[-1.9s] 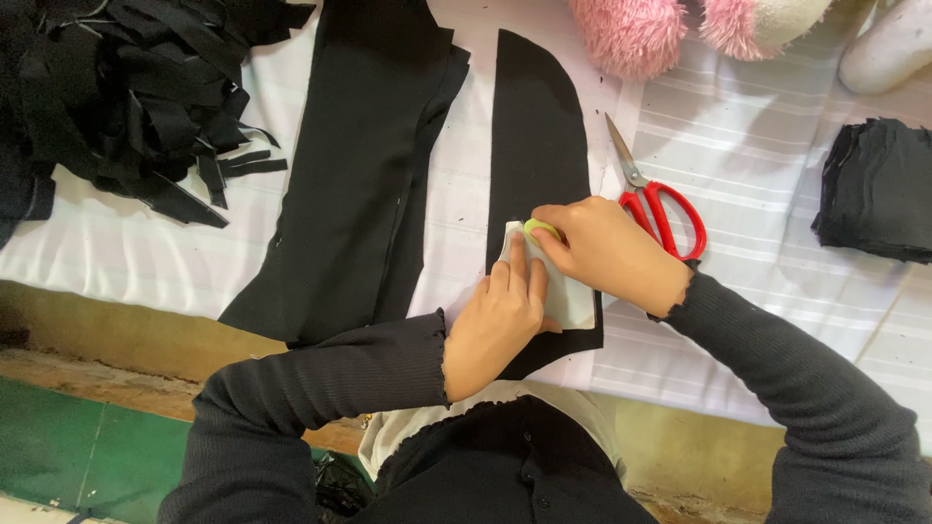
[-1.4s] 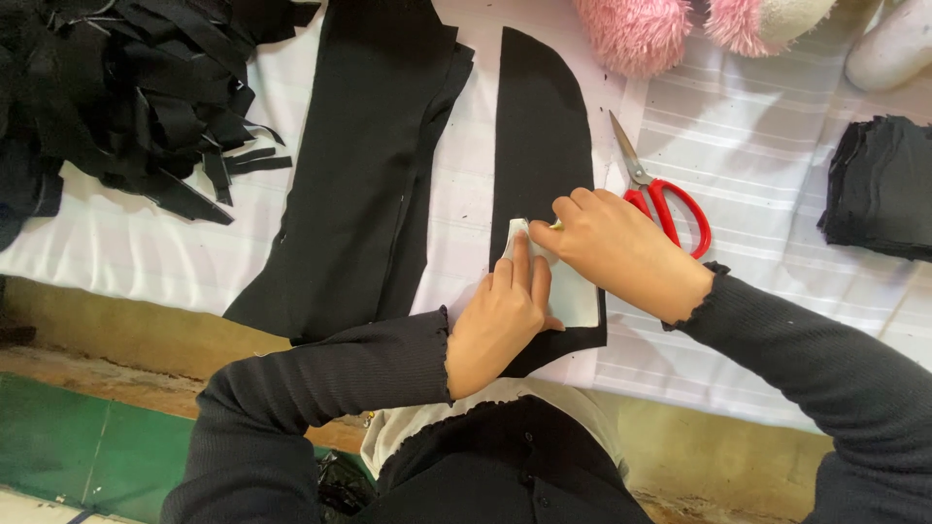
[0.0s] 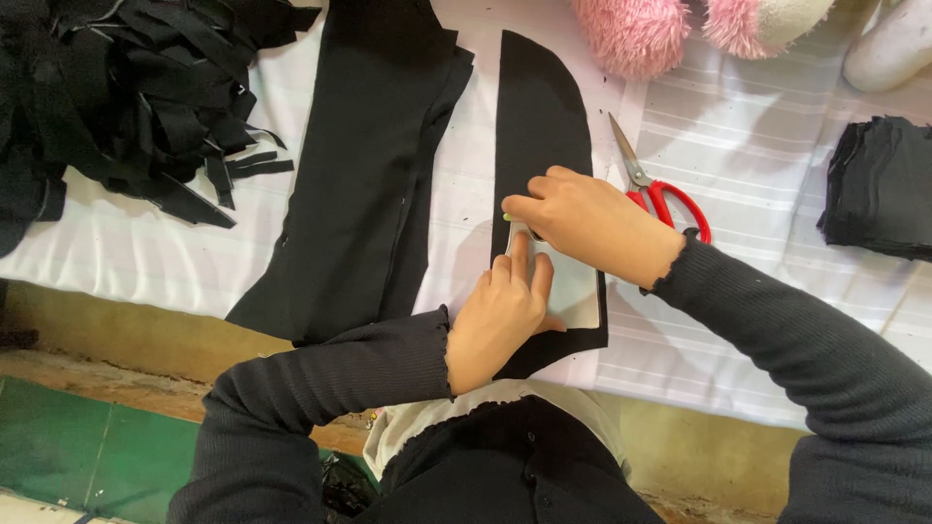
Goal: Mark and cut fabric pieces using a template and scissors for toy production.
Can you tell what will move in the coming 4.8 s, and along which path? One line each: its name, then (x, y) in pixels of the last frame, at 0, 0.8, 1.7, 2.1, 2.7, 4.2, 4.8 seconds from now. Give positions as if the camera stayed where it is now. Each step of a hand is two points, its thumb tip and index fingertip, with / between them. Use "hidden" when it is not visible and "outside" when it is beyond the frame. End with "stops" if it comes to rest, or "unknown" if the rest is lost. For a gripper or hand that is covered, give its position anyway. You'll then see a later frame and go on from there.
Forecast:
yellow round tailor's chalk: (507, 215) (510, 216) (516, 216) (546, 215) (509, 242) (507, 264) (580, 329)
left hand: (559, 331)/(538, 255) (558, 319)/(546, 263) (545, 313)/(546, 268) (557, 325)/(548, 273) (591, 307)/(542, 263) (562, 298)/(555, 280) (539, 300)/(538, 277)
right hand: (534, 221)/(521, 217) (540, 215)/(521, 222) (532, 224)/(523, 213) (542, 222)/(543, 213) (537, 230)/(518, 236) (524, 270)/(511, 268) (595, 331)/(588, 326)

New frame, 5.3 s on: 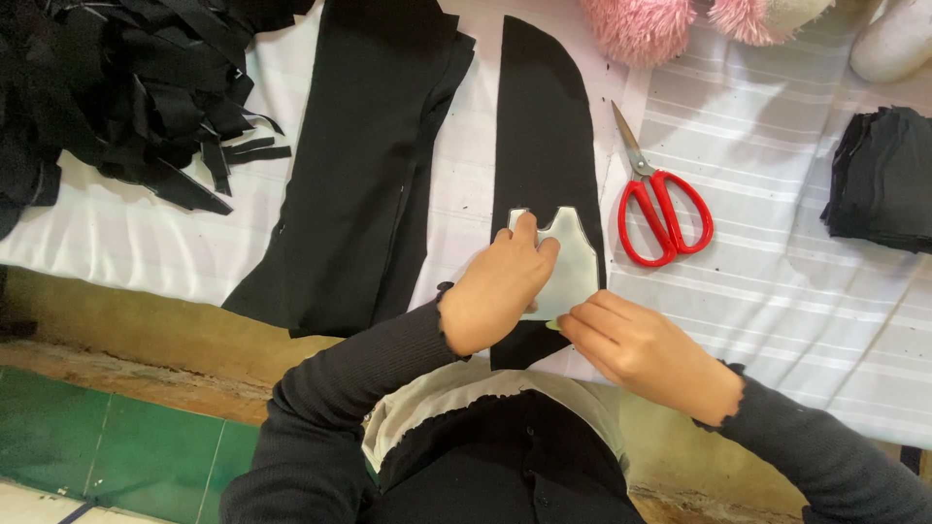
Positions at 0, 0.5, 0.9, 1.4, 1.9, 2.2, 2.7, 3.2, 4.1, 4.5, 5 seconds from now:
yellow round tailor's chalk: (555, 325) (559, 326) (562, 328) (594, 317) (623, 306) (618, 314) (619, 313) (648, 279) (666, 209) stops
white vest-shaped template: (562, 266) (562, 266) (562, 266) (562, 266) (562, 266) (562, 266) (562, 266) (562, 266) (558, 256) (628, 151) (545, 211)
black fabric piece with curved tip: (545, 175) (545, 175) (545, 175) (545, 175) (545, 175) (545, 175) (545, 175) (545, 175) (545, 175) (551, 201) (545, 280)
left hand: (520, 304)/(529, 265) (513, 304)/(536, 268) (522, 306)/(556, 277) (522, 304)/(560, 277) (523, 305)/(563, 277) (523, 305)/(562, 277) (525, 306)/(559, 278) (529, 302)/(569, 269) (556, 361)/(543, 355) (518, 339)/(528, 360) (545, 474)/(531, 441)
right hand: (569, 332)/(564, 326) (509, 336)/(501, 333) (576, 336)/(574, 330) (606, 323)/(604, 320) (621, 305)/(633, 320) (618, 318)/(633, 337) (617, 315)/(631, 334) (647, 282)/(660, 304) (598, 303)/(594, 278) (696, 202)/(679, 187) (584, 253)/(569, 234)

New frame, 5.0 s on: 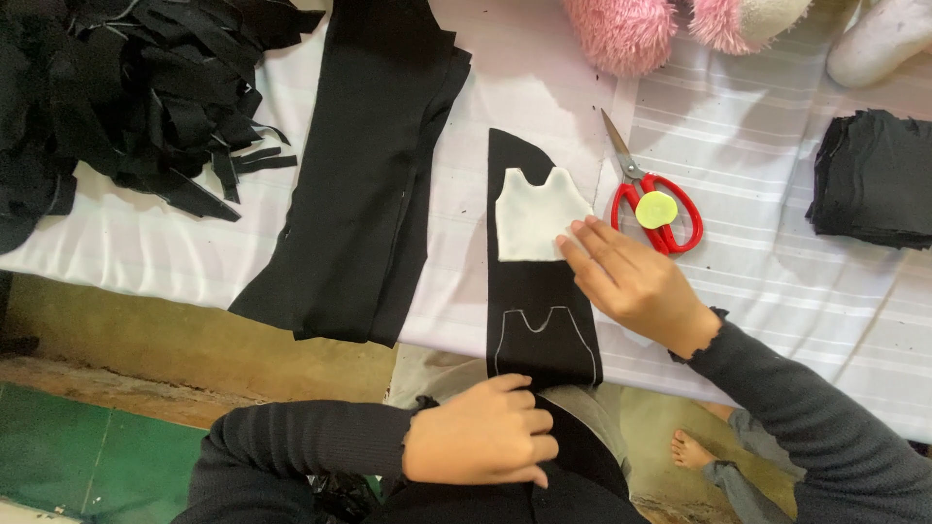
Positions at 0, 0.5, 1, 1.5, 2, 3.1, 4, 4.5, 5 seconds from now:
white vest-shaped template: (540, 218) (533, 242) (539, 228) (608, 105) (603, 113) (661, 91) (654, 126) stops
black fabric piece with curved tip: (542, 284) (542, 296) (542, 296) (546, 273) (552, 329) (498, 5) stops
long black fabric strip: (364, 178) (364, 178) (364, 178) (364, 178) (364, 178) (379, 195) (598, 198) (643, 219) (634, 203)
left hand: (547, 477)/(532, 445) (517, 311)/(514, 271) (527, 330)/(530, 267) (521, 307)/(518, 290) (520, 312)/(527, 305) (439, 111)/(423, 112) (573, 117)/(576, 142) (574, 311)/(564, 300) (576, 257)/(577, 169)
right hand: (580, 259)/(564, 241) (566, 293)/(549, 274) (578, 277)/(568, 258) (666, 145)/(652, 123) (659, 149)/(647, 132) (722, 129)/(710, 107) (657, 220)/(663, 217) (734, 136)/(709, 160) (723, 122)/(699, 116)

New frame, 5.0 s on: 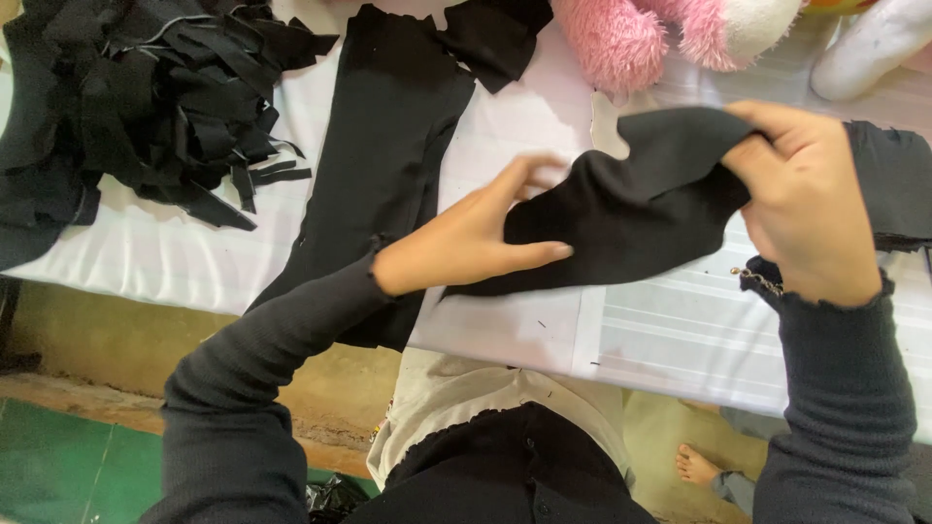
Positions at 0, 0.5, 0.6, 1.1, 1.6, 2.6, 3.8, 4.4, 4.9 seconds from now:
white vest-shaped template: (609, 124) (609, 124) (609, 124) (609, 124) (609, 124) (627, 131) (545, 228) (535, 236) (553, 240)
long black fabric strip: (626, 211) (640, 309) (609, 295) (667, 65) (537, 159) (543, 151) stops
left hand: (572, 262)/(572, 180) (603, 265)/(620, 234) (595, 237)/(610, 220) (617, 56)/(643, 35) (506, 268)/(528, 254) (522, 285)/(528, 284) (533, 164)/(540, 138) (532, 197)/(546, 135) (554, 234)/(570, 187)
right hand: (708, 136)/(685, 130) (646, 297)/(685, 291) (645, 303)/(712, 323) (727, 102)/(675, 42) (595, 255)/(575, 244) (619, 158)/(653, 112) (554, 252)/(555, 201) (549, 278)/(536, 226) (627, 230)/(672, 217)

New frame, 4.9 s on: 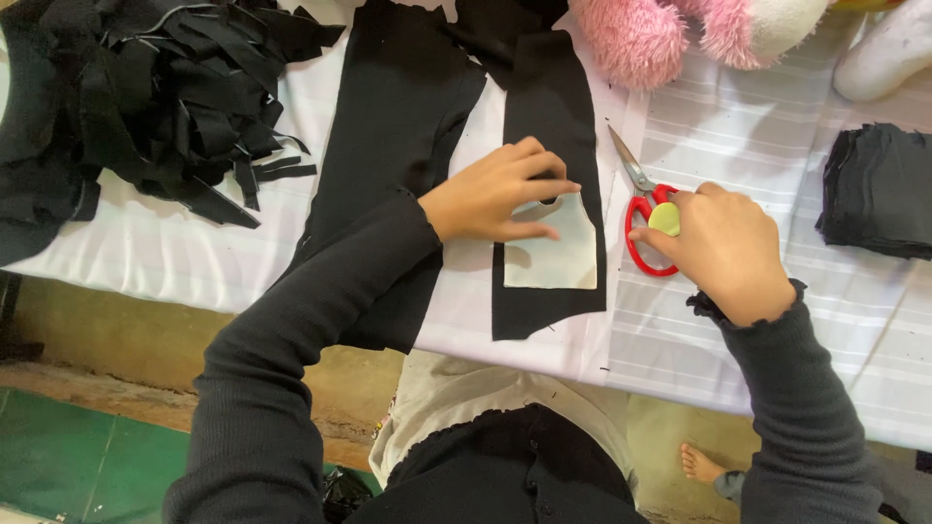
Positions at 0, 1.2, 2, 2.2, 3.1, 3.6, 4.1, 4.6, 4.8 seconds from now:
yellow round tailor's chalk: (666, 220) (588, 182) (592, 203) (599, 216) (588, 197) (588, 189) (606, 224) (604, 232) (607, 254)
left hand: (559, 238)/(575, 190) (550, 265)/(559, 211) (544, 283)/(551, 221) (545, 284)/(560, 215) (549, 292)/(565, 235) (549, 291)/(563, 234) (559, 282)/(571, 228) (562, 286)/(582, 240) (563, 288)/(578, 241)
right hand: (633, 233)/(680, 220) (590, 174)/(596, 182) (589, 199)/(594, 203) (598, 212)/(602, 215) (589, 195)/(594, 203) (589, 188)/(593, 198) (605, 222)/(618, 229) (603, 228)/(615, 239) (605, 253)/(619, 266)

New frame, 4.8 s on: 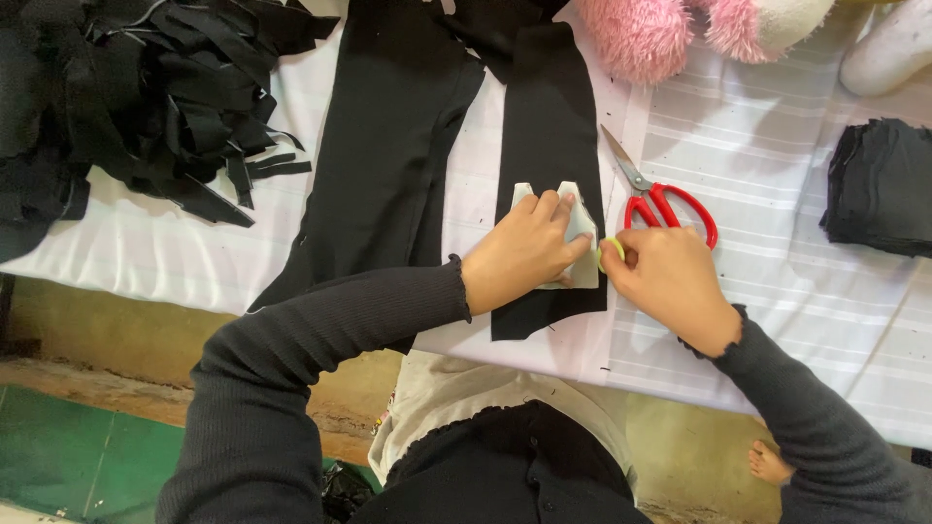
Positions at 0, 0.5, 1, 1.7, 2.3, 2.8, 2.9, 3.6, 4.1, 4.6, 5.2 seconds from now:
yellow round tailor's chalk: (610, 252) (622, 243) (585, 163) (586, 171) (556, 191) (564, 163) (563, 166) (557, 198) (548, 193) (548, 176) (546, 188)
left hand: (565, 285)/(580, 238) (564, 279)/(575, 235) (567, 278)/(584, 232) (568, 280)/(587, 237) (560, 280)/(577, 241) (560, 280)/(578, 238) (560, 280)/(574, 235) (565, 285)/(564, 223) (566, 288)/(563, 224) (571, 289)/(571, 223) (572, 286)/(574, 218)
right hand: (608, 250)/(621, 263) (619, 246)/(631, 256) (574, 166)/(572, 155) (578, 176)/(572, 163) (570, 183)/(557, 186) (570, 167)/(555, 151) (571, 166)/(557, 150) (571, 189)/(561, 191) (565, 183)/(552, 184) (548, 169)/(551, 169) (547, 185)/(548, 180)

